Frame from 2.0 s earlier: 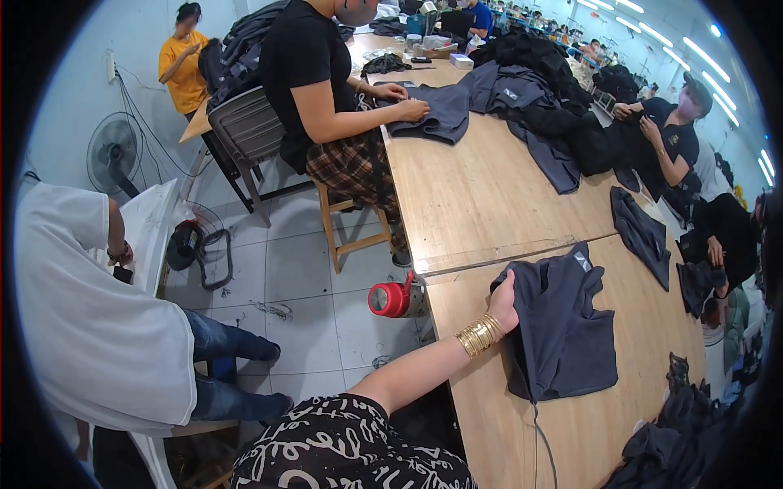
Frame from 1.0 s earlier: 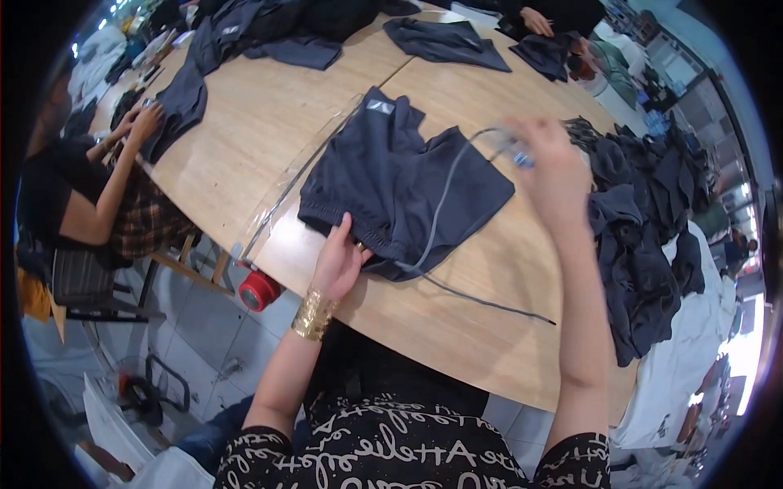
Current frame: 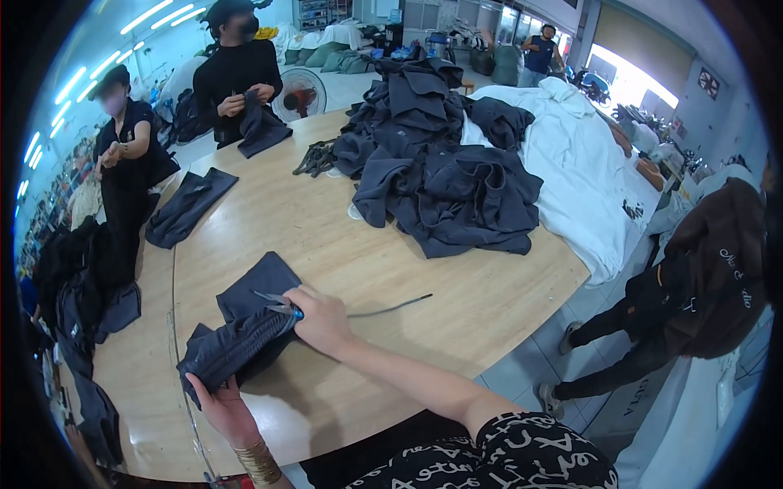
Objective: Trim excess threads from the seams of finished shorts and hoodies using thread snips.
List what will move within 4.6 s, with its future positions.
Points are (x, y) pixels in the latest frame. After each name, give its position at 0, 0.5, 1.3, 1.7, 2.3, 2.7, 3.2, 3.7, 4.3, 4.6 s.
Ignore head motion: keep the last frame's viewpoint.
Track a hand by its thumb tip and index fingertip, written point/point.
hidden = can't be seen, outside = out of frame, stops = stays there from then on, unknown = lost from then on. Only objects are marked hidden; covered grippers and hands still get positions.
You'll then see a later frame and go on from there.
dark gray drawstring shorts: (245, 333) (249, 334) (292, 396) (304, 396) (306, 366) (306, 371) (276, 334) (278, 349) (286, 334) (298, 339)
blue-handled thread snips: (284, 306) (285, 316) (364, 332) (235, 352) (365, 297) (302, 316) (388, 273) (368, 332) (347, 345) (348, 272)
left hand: (183, 380)/(191, 357) (211, 388)/(221, 360) (283, 475)/(292, 476) (258, 471)/(262, 471) (244, 431)/(228, 423) (231, 420)/(219, 409) (268, 436)/(270, 420) (272, 431)/(263, 421) (268, 395)/(260, 370) (237, 343)/(248, 343)
right hand: (300, 310)/(287, 299) (297, 316)/(283, 304) (348, 351)/(342, 337) (233, 358)/(224, 332) (359, 301)/(362, 294) (303, 322)/(300, 312) (382, 281)/(376, 269) (353, 338)/(351, 334) (330, 354)/(328, 345) (330, 286)/(337, 292)

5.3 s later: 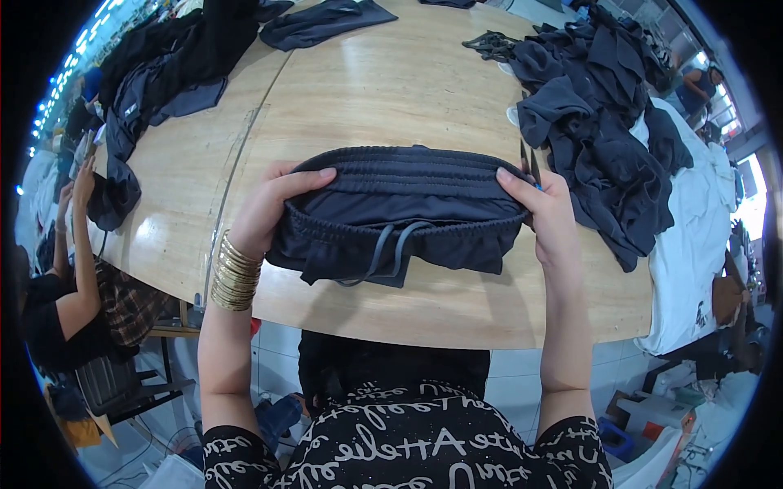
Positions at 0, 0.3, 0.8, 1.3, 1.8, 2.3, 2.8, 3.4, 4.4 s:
dark gray drawstring shorts: (404, 214) (396, 212) (398, 216) (421, 237) (415, 223) (413, 224) (404, 233) (452, 95) (397, 95)
blue-handled thread snips: (532, 174) (523, 169) (528, 175) (494, 212) (453, 268) (466, 277) (467, 267) (509, 68) (351, 239)
black sweatpants: hidden hidden hidden hidden hidden (281, 116) (281, 116) (276, 129) (271, 188)
left hand: (327, 169)/(338, 181) (323, 168)/(336, 179) (323, 178)/(335, 186) (389, 237)/(398, 244) (385, 243)/(379, 266) (383, 242)/(385, 266) (375, 241)/(383, 234) (289, 173)/(282, 168) (295, 266)/(291, 253)
right hand: (501, 168)/(495, 180) (489, 167)/(487, 181) (494, 173)/(490, 178) (459, 218)/(461, 222) (437, 282)/(449, 251) (431, 290)/(438, 260) (441, 285)/(448, 266) (508, 68)/(504, 62) (358, 227)/(339, 222)

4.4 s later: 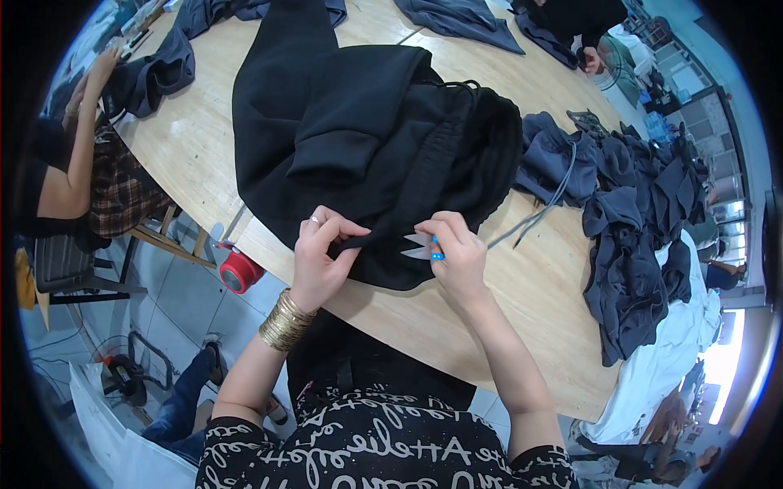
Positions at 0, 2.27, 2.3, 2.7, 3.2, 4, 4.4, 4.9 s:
blue-handled thread snips: (426, 248) (473, 227) (472, 227) (472, 237) (469, 238) (537, 215) (494, 201) (514, 227)
black sweatpants: (373, 159) (375, 169) (373, 169) (375, 170) (373, 171) (367, 182) stops
left hand: (354, 247)/(360, 234) (384, 258)/(383, 245) (386, 257)/(383, 243) (393, 238)/(396, 218) (263, 226)/(265, 258) (324, 222)/(326, 206) (319, 222)/(320, 203) (384, 245)/(385, 203)
right hand: (434, 239)/(425, 228) (431, 228)/(458, 242) (432, 228)/(464, 243) (426, 234)/(446, 247) (426, 237)/(429, 244) (518, 205)/(521, 194) (495, 204)/(496, 201) (499, 210)/(497, 226)

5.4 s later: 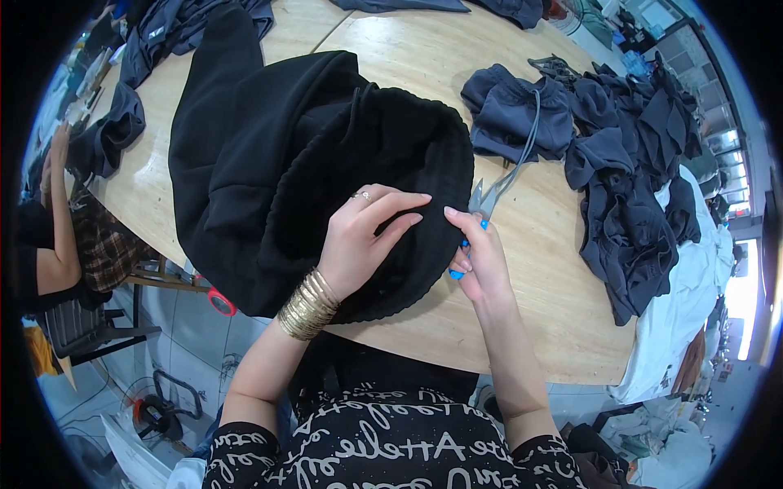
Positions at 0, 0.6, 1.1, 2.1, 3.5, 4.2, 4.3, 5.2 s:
blue-handled thread snips: (476, 218) (480, 237) (445, 239) (490, 172) (497, 213) (487, 171) (491, 173) (477, 222)
black sweatpants: (316, 183) (315, 184) (317, 187) (317, 187) (317, 187) (328, 191) stops
left hand: (412, 219)/(417, 199) (398, 212)/(398, 215) (406, 227)/(405, 226) (497, 379)/(487, 366) (387, 182)/(398, 190) (472, 266)/(466, 267) (467, 270)/(461, 270) (451, 299)/(464, 255)
right hand: (451, 210)/(455, 225) (446, 228)/(454, 241) (436, 248)/(455, 231) (463, 164)/(479, 167) (461, 205)/(477, 228) (456, 182)/(454, 182) (466, 173)/(450, 176) (475, 237)/(493, 213)

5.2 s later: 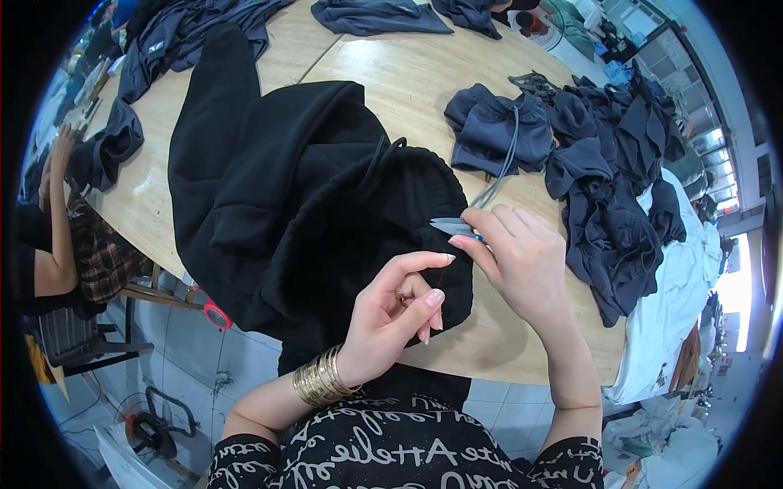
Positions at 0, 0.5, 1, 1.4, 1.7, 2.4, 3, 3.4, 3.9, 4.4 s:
blue-handled thread snips: (460, 229) (450, 228) (466, 305) (452, 322) (448, 319) (436, 342) (474, 299) (379, 281) (435, 269) (420, 280)
left hand: (438, 298)/(449, 258) (440, 301)/(451, 264) (377, 339)/(379, 319) unknown
right hand: (458, 242)/(474, 220) (453, 240)/(467, 223) (459, 316)/(475, 295) (444, 329)/(460, 315) (444, 327)/(457, 314) (431, 320)/(424, 309) (445, 294)/(445, 277) (376, 275)/(369, 264) (404, 260)/(397, 236) (384, 267)/(377, 248)

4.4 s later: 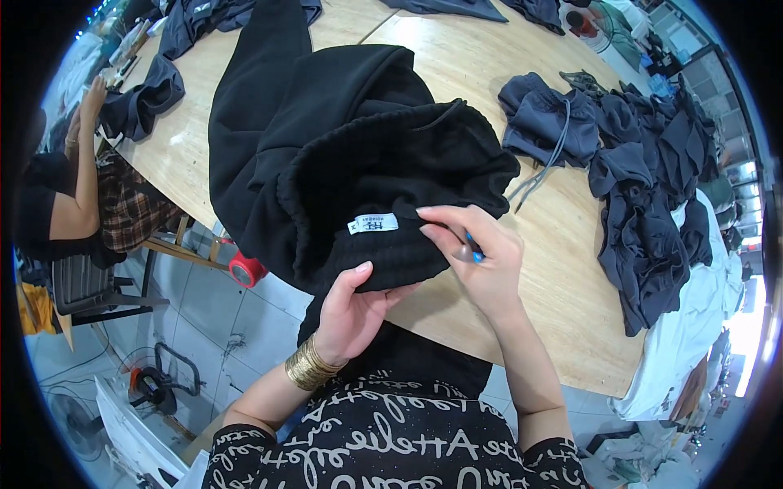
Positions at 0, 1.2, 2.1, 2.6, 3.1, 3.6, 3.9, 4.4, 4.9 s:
blue-handled thread snips: (471, 249) (457, 237) (466, 239) (487, 259) (428, 267) (490, 264) (433, 262) (445, 269) (479, 277)
right hand: (435, 232)/(432, 210) (430, 238)/(435, 234) (443, 243)/(447, 243) (435, 253)/(437, 239) (428, 247)/(425, 239) (449, 253)/(451, 239) (424, 253)/(422, 245) (438, 260)/(425, 241) (450, 284)/(466, 259)

